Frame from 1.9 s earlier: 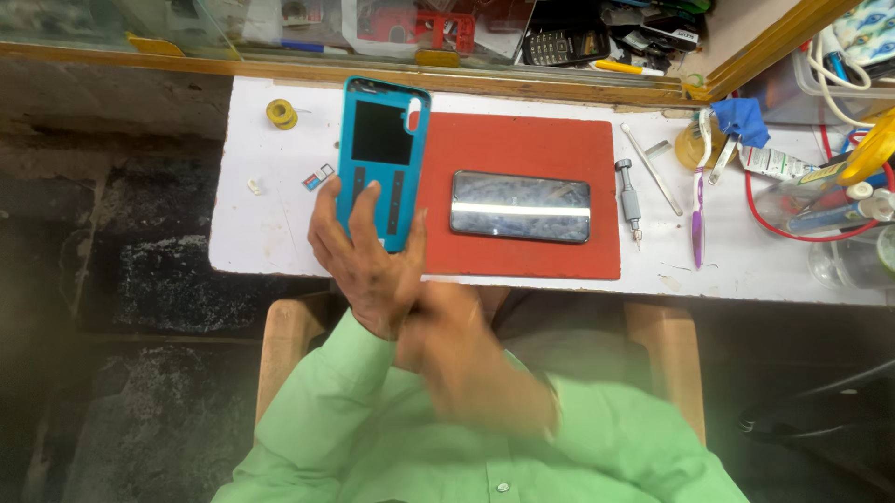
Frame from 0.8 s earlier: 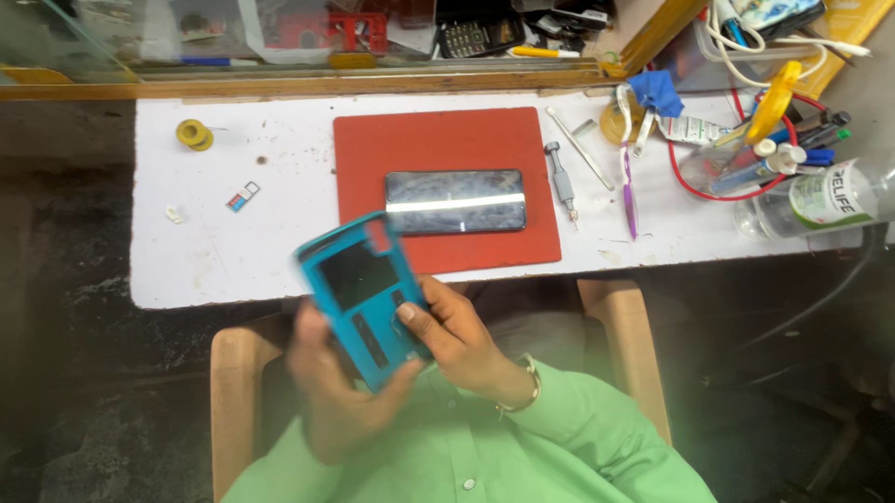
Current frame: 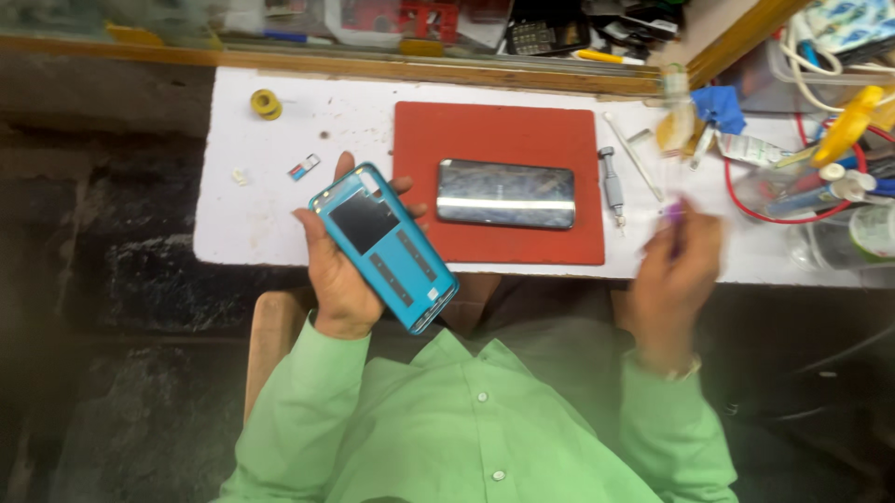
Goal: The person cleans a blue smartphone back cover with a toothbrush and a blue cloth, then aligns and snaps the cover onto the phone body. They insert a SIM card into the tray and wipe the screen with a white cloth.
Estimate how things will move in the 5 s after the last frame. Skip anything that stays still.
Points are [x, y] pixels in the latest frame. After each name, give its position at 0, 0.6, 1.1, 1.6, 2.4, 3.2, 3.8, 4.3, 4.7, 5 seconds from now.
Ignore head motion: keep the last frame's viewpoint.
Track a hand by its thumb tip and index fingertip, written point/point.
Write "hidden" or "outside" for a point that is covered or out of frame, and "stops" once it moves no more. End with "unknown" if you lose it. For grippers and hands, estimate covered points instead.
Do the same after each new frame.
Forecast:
blue phone back cover: [383, 247] [375, 239] [336, 205] [273, 187] [340, 219] [250, 327] [281, 249] [407, 232] [433, 274] [438, 278]
purple and white toothbrush: [675, 175] [410, 225] [375, 275] [406, 311] [385, 193] [386, 290] [684, 177] [666, 168] stops
grey precision screwdriver: [613, 189] [613, 189] [613, 189] [613, 189] [613, 189] [613, 189] [613, 189] [629, 180] [496, 213] [490, 209]
left hand: [291, 216]/[352, 155] [287, 215]/[339, 147] [223, 185]/[288, 108] [151, 190]/[218, 91] [241, 178]/[304, 117] [350, 364]/[343, 259] [165, 228]/[257, 166] [346, 151]/[426, 142] [400, 178]/[475, 193] [406, 184]/[468, 202]
right hand: [646, 231]/[648, 213] [444, 280]/[429, 236] [439, 315]/[412, 278] [476, 325]/[445, 294] [434, 252]/[409, 205] [448, 338]/[412, 315] [687, 202]/[699, 191] [611, 188]/[627, 155] [479, 226]/[491, 197] [466, 218]/[477, 191]

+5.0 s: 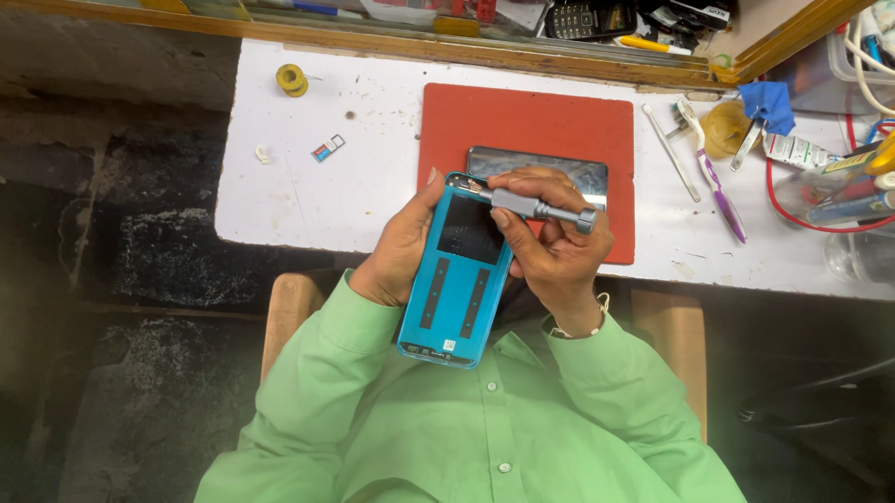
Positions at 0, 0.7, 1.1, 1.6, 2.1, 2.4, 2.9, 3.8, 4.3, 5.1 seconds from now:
blue phone back cover: [459, 271] [457, 270] [456, 268] [457, 268] [462, 260] [462, 261] [460, 257] [400, 129] [426, 134] [431, 136]
grey precision screwdriver: [533, 208] [531, 206] [532, 206] [545, 207] [566, 215] [567, 213] [567, 211] [553, 241] [555, 245] [534, 252]
left hand: [431, 172]/[493, 194] [432, 172]/[500, 194] [430, 173]/[500, 200] [428, 171]/[502, 198] [418, 164]/[501, 166] [420, 166]/[501, 169] [408, 160]/[490, 158] [351, 174]/[462, 140] [368, 169]/[486, 147] [374, 165]/[489, 151]
right hand: [494, 211]/[507, 183] [497, 212]/[510, 186] [500, 210]/[513, 186] [514, 210]/[528, 186] [528, 213]/[551, 193] [528, 213]/[549, 191] [534, 212]/[556, 193] [521, 242]/[538, 223] [518, 248]/[531, 227] [500, 261]/[514, 237]

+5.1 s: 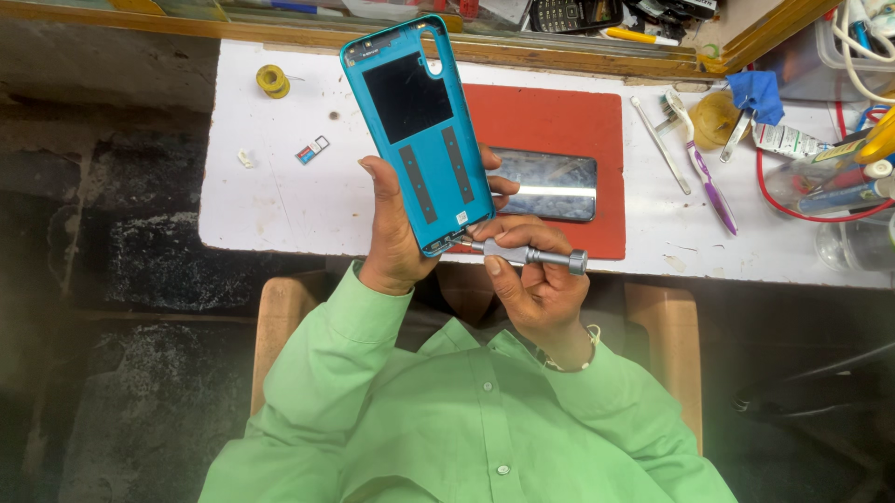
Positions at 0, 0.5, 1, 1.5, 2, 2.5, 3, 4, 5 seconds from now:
blue phone back cover: [417, 136] [418, 139] [339, 147] [352, 157] [346, 148] [374, 156] [430, 175] [443, 202] [445, 203]
grey precision screwdriver: [520, 254] [517, 257] [671, 181] [645, 185] stops
small blue cloth: [755, 95] [755, 95] [755, 95] [744, 83] outside outside outside [467, 126] [474, 148]
left hand: [358, 168]/[476, 149] [353, 169]/[468, 146] [289, 173]/[387, 140] [301, 185]/[399, 148] [294, 177]/[387, 149] [324, 180]/[408, 151] [373, 178]/[463, 159] [408, 214]/[447, 169] [405, 208]/[460, 189]
right hand: [491, 260]/[504, 236] [489, 260]/[503, 234] [636, 189]/[665, 179] [755, 64]/[772, 52] outside outside [828, 226]/[860, 211] [459, 181]/[436, 140] [482, 171]/[474, 144]

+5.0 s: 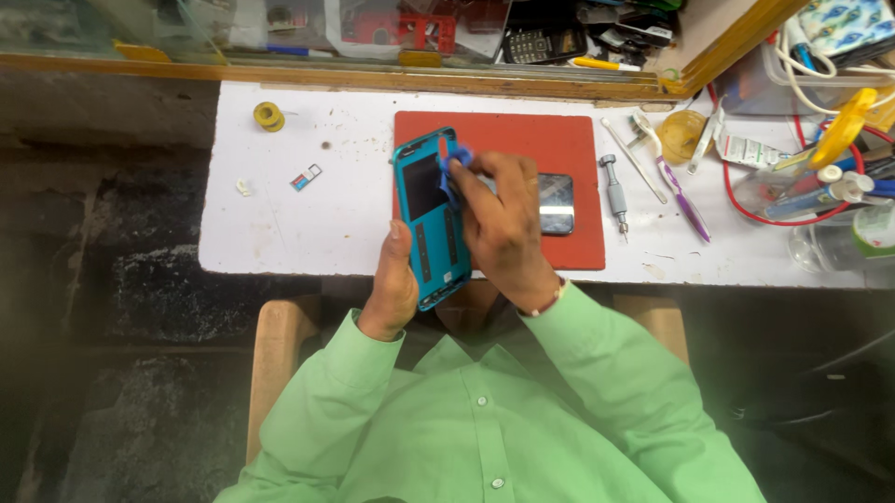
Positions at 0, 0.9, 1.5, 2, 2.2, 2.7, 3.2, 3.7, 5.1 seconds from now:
blue phone back cover: [432, 219] [440, 228] [431, 219] [400, 195] [372, 196] [441, 237] [386, 181] [361, 186] [437, 162]
small blue cloth: [452, 165] [420, 157] [414, 162] [476, 216] [494, 232] [436, 153] [632, 205] [636, 196] [636, 196]
black smartphone body: [506, 203] [506, 203] [506, 203] [506, 203] [506, 203] [506, 203] [506, 203] [501, 181] [511, 156]
clear spray bottle with green and white label: [857, 238] [857, 238] [857, 238] [857, 238] [857, 238] [857, 238] [857, 238] [857, 238] [846, 317]
left hand: [393, 225]/[447, 206] [394, 220]/[456, 205] [380, 214]/[436, 189] [377, 182]/[392, 170] [366, 177]/[375, 165] [364, 203]/[432, 171] [325, 179]/[388, 128] [294, 185]/[360, 131] [371, 138]/[451, 102]
right hand: [464, 188]/[455, 162] [428, 187]/[416, 164] [433, 185]/[416, 155] [444, 282]/[438, 270] [495, 240]/[494, 226] [440, 205]/[421, 179] [635, 214]/[643, 194] [501, 219]/[516, 134] [887, 296]/outside

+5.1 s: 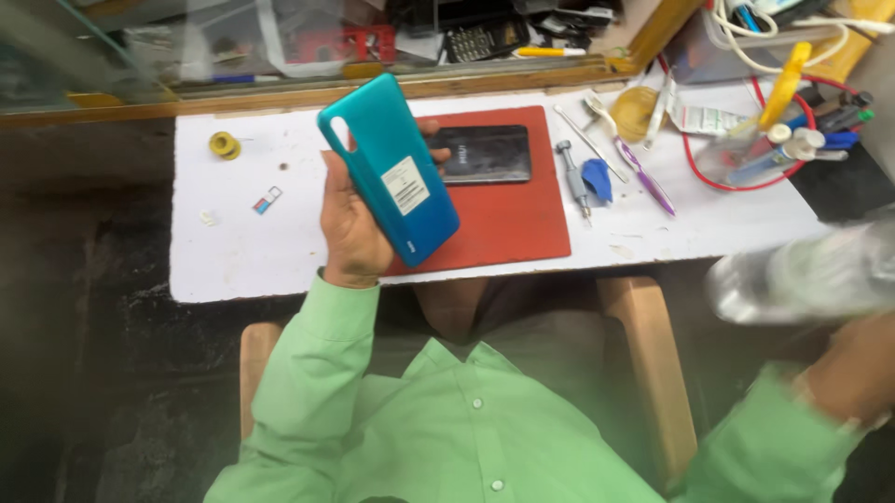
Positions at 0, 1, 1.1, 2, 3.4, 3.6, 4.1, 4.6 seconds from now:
blue phone back cover: [389, 169] [381, 195] [376, 197] [370, 200] [415, 238] [416, 225] [419, 247] [421, 246]
small blue cloth: [597, 179] [597, 179] [597, 179] [592, 176] [408, 128] [415, 185] [418, 166] [398, 176]
clear spray bottle with green and white label: [825, 274] [601, 313] [706, 288] [820, 184] stops
left hand: [317, 155]/[396, 109] [306, 170]/[378, 135] [301, 172]/[373, 138] [300, 185]/[369, 142] [376, 210]/[439, 172] [361, 211]/[437, 171] [369, 230]/[440, 198] [377, 222]/[440, 190]
right hand: [860, 249]/outside [654, 273]/[671, 251] [814, 274]/[811, 259] [599, 202]/[608, 171] [394, 287]/[418, 165] [378, 322]/[398, 201] [418, 196]/[405, 173] [422, 183]/[407, 162]

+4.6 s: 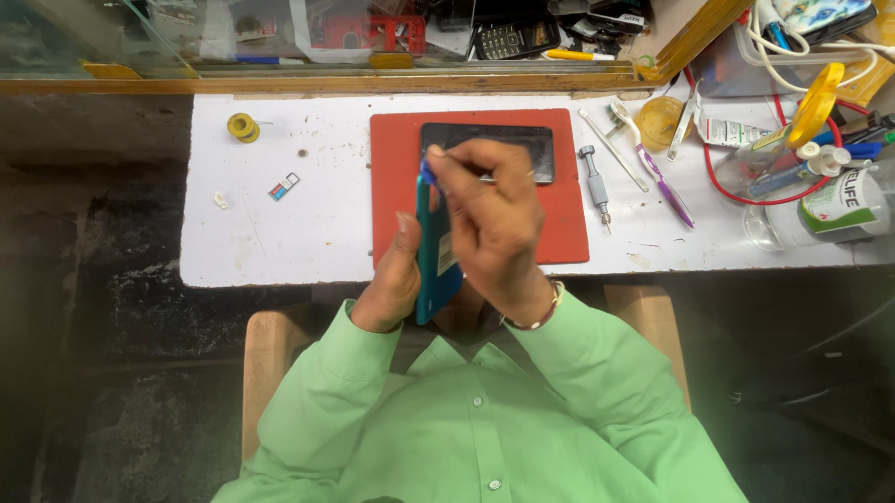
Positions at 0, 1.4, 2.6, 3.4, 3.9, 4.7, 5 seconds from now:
blue phone back cover: [439, 243] [392, 201] [412, 214] [384, 195] [416, 228] [436, 231] [399, 212]
small blue cloth: [428, 170] [384, 276] [433, 160] [427, 290] [415, 164] [450, 161] [423, 279]
left hand: [398, 217]/[459, 188] [329, 170]/[408, 141] [396, 214]/[411, 164] [329, 197]/[386, 134] [366, 227]/[419, 176] [384, 226]/[440, 182] [329, 190]/[418, 152]
right hand: [448, 180]/[437, 157] [401, 291]/[384, 275] [456, 180]/[438, 148] [433, 304]/[424, 288] [442, 177]/[426, 142] [453, 179]/[438, 145] [442, 290]/[425, 272]

